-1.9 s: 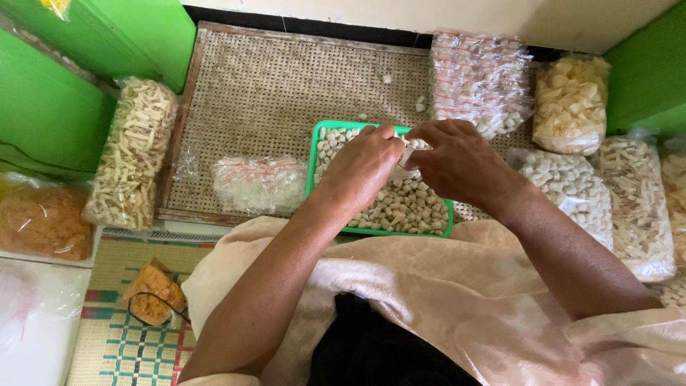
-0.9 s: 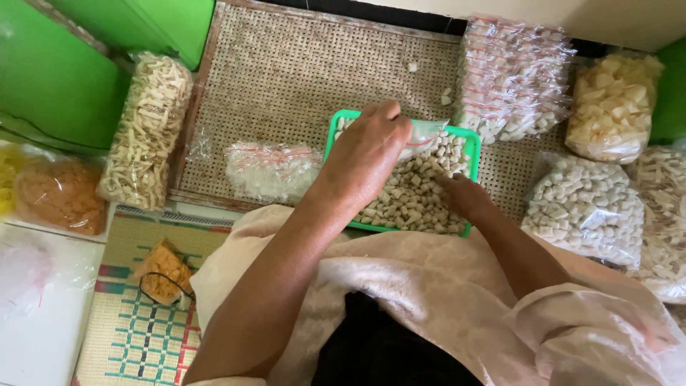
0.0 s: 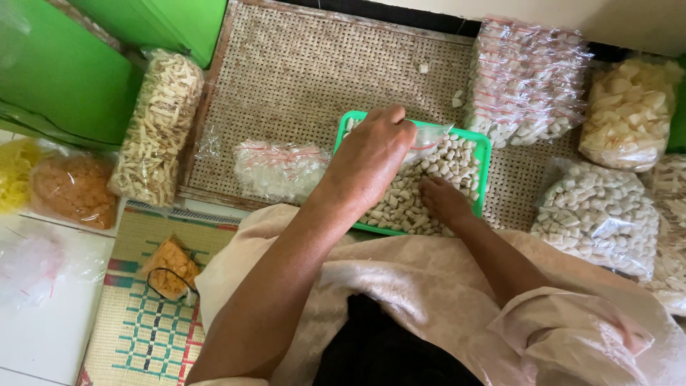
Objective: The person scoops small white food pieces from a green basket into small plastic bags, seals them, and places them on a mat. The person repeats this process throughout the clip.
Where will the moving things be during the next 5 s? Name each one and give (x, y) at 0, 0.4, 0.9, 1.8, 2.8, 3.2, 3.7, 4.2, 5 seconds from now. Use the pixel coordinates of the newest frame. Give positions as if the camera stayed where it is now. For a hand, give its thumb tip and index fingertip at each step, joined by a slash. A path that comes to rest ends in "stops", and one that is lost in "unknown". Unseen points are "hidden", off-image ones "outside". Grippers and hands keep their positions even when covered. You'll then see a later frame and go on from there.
small clear zip bag of white food pieces: (426, 143) (426, 143) (429, 145) (430, 157) (436, 143) (421, 136) (433, 138) (462, 163) (482, 176)
small white food piece: hidden hidden hidden hidden hidden hidden hidden (424, 193) (515, 160)
left hand: (394, 145)/(403, 148) (392, 146)/(403, 148) (393, 148)/(406, 151) (407, 150)/(413, 158) (415, 140)/(409, 147) (395, 140)/(395, 146) (409, 141)/(407, 144) (441, 160)/(435, 163) (467, 171)/(466, 172)
right hand: (416, 199)/(415, 189) (421, 201)/(423, 188) (422, 205)/(425, 196) (440, 144)/(437, 139) (425, 149)/(423, 139) (453, 168)/(455, 156) (430, 191)/(427, 182) (425, 199)/(426, 190) (516, 165)/(518, 152)

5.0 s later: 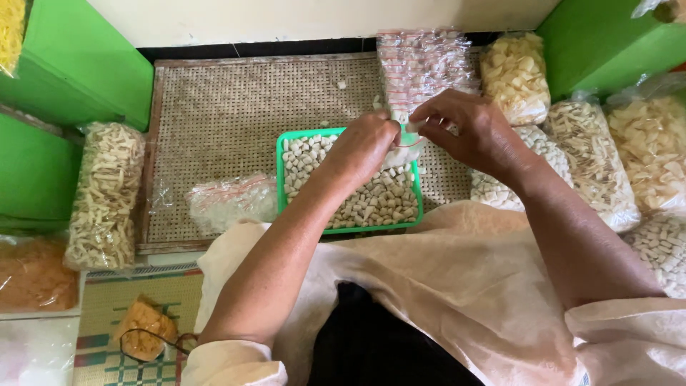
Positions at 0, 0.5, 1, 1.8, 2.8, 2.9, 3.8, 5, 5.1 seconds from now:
small clear zip bag of white food pieces: (404, 151) (396, 156) (385, 158) (379, 134) (381, 130) (381, 128) (365, 122) stops
left hand: (392, 151)/(391, 151) (390, 151)/(388, 151) (374, 150)/(375, 153) (367, 138)/(367, 136) (363, 125)/(364, 130) (359, 126)/(360, 130) (345, 124)/(350, 127) (352, 130)/(347, 134) (353, 129)/(346, 134)
right hand: (416, 130)/(413, 120) (420, 138)/(407, 141) (397, 154)/(386, 141) (386, 145)/(379, 82) (388, 146)/(374, 95) (387, 140)/(376, 97) (398, 200)/(391, 199) (371, 211)/(365, 206) (371, 214)/(365, 208)

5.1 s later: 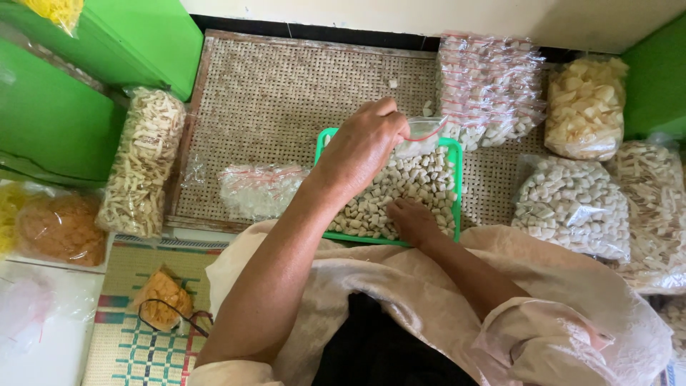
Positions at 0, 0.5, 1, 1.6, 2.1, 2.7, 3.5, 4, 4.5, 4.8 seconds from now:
small clear zip bag of white food pieces: (420, 136) (416, 143) (421, 150) (427, 154) (436, 149) (416, 136) (411, 138) (415, 143) (417, 155) (423, 146)
small white food piece: hidden (462, 108) (421, 123) hidden hidden hidden hidden hidden hidden hidden
small white food piece: hidden hidden hidden hidden hidden hidden (406, 189) (454, 110) (414, 134) hidden
left hand: (401, 137)/(393, 142) (397, 141)/(394, 146) (400, 145)/(404, 150) (417, 150)/(402, 154) (416, 149)/(404, 155) (397, 137)/(391, 144) (393, 138)/(388, 144) (397, 145)/(397, 147) (403, 151)/(403, 150) (404, 145)/(398, 150)
right hand: (394, 218)/(390, 211) (469, 118)/(478, 105) (432, 130)/(424, 125) (417, 161)/(417, 130) (417, 164)/(421, 144) (425, 174)/(427, 163) (403, 194)/(405, 188) (461, 117)/(474, 97) (421, 131)/(415, 129) (431, 167)/(437, 128)

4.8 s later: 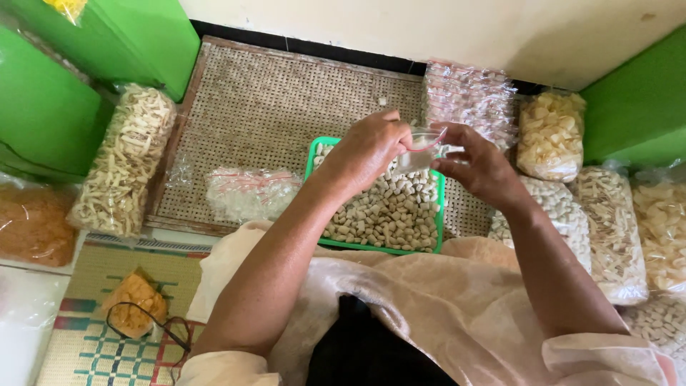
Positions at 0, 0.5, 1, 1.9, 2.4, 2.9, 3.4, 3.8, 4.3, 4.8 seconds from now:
small clear zip bag of white food pieces: (419, 151) (418, 154) (424, 152) (423, 154) (404, 135) (398, 138) (400, 147) (410, 164) (415, 177) (420, 182)
small white food piece: hidden hidden hidden hidden hidden hidden hidden (470, 133) (430, 154) (423, 168)
left hand: (402, 150)/(398, 154) (405, 152)/(400, 156) (407, 156)/(404, 153) (408, 152)/(409, 150) (387, 133)/(386, 139) (383, 131)/(378, 136) (388, 140)/(382, 143) (398, 155)/(397, 155) (401, 168)/(402, 166) (404, 170)/(409, 172)
right hand: (426, 170)/(432, 136) (416, 154)/(425, 142) (415, 153)/(419, 136) (414, 155)/(419, 137) (392, 194)/(385, 188) (359, 209)/(354, 204) (387, 191)/(382, 186) (480, 135)/(474, 125) (433, 163)/(435, 148) (428, 168)/(426, 164)

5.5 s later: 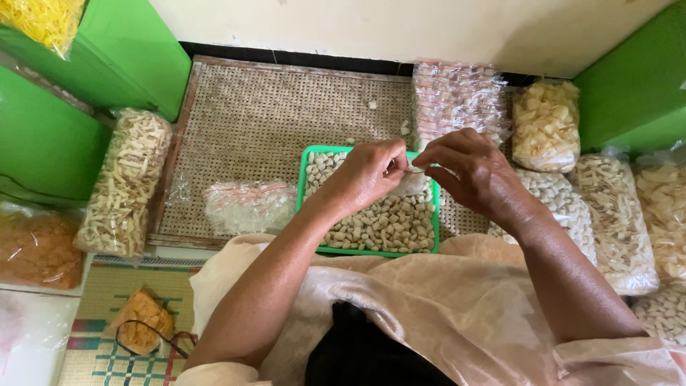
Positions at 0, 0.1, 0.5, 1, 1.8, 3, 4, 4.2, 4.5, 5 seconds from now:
small clear zip bag of white food pieces: (412, 180) (411, 181) (409, 183) (409, 185) (411, 184) (442, 163) (489, 151) (489, 152) (489, 155) (491, 130)
left hand: (398, 172)/(400, 172) (397, 170)/(399, 170) (397, 173)/(399, 171) (398, 174)/(401, 173) (400, 175)/(401, 171) (389, 172)/(397, 150) (325, 164)/(327, 159) (321, 168)/(323, 160) (321, 168)/(323, 162) (287, 107)/(283, 87)
right hand: (422, 170)/(416, 164) (423, 170)/(418, 166) (418, 175)/(420, 169) (419, 175)/(418, 162) (430, 164)/(425, 164) (450, 155)/(450, 150) (501, 146)/(497, 144) (498, 144)/(494, 146) (495, 143)/(495, 143) (503, 133)/(495, 127)

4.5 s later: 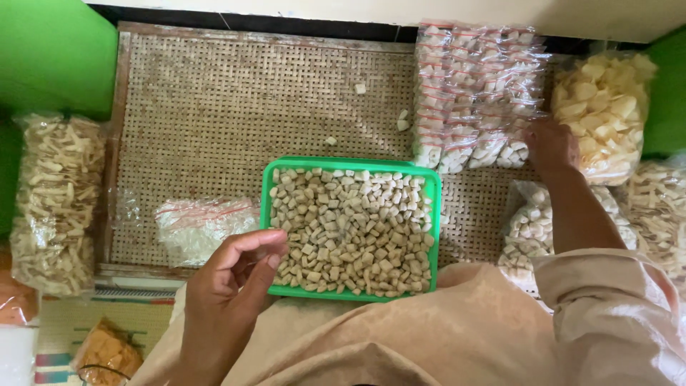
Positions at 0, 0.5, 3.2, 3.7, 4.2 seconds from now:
small clear zip bag of white food pieces: (516, 147) (521, 128) stops
left hand: (275, 256)/(281, 236) (201, 201)/(192, 162) (271, 209)/(253, 207) (261, 201)/(259, 206) (273, 192)/(256, 200)

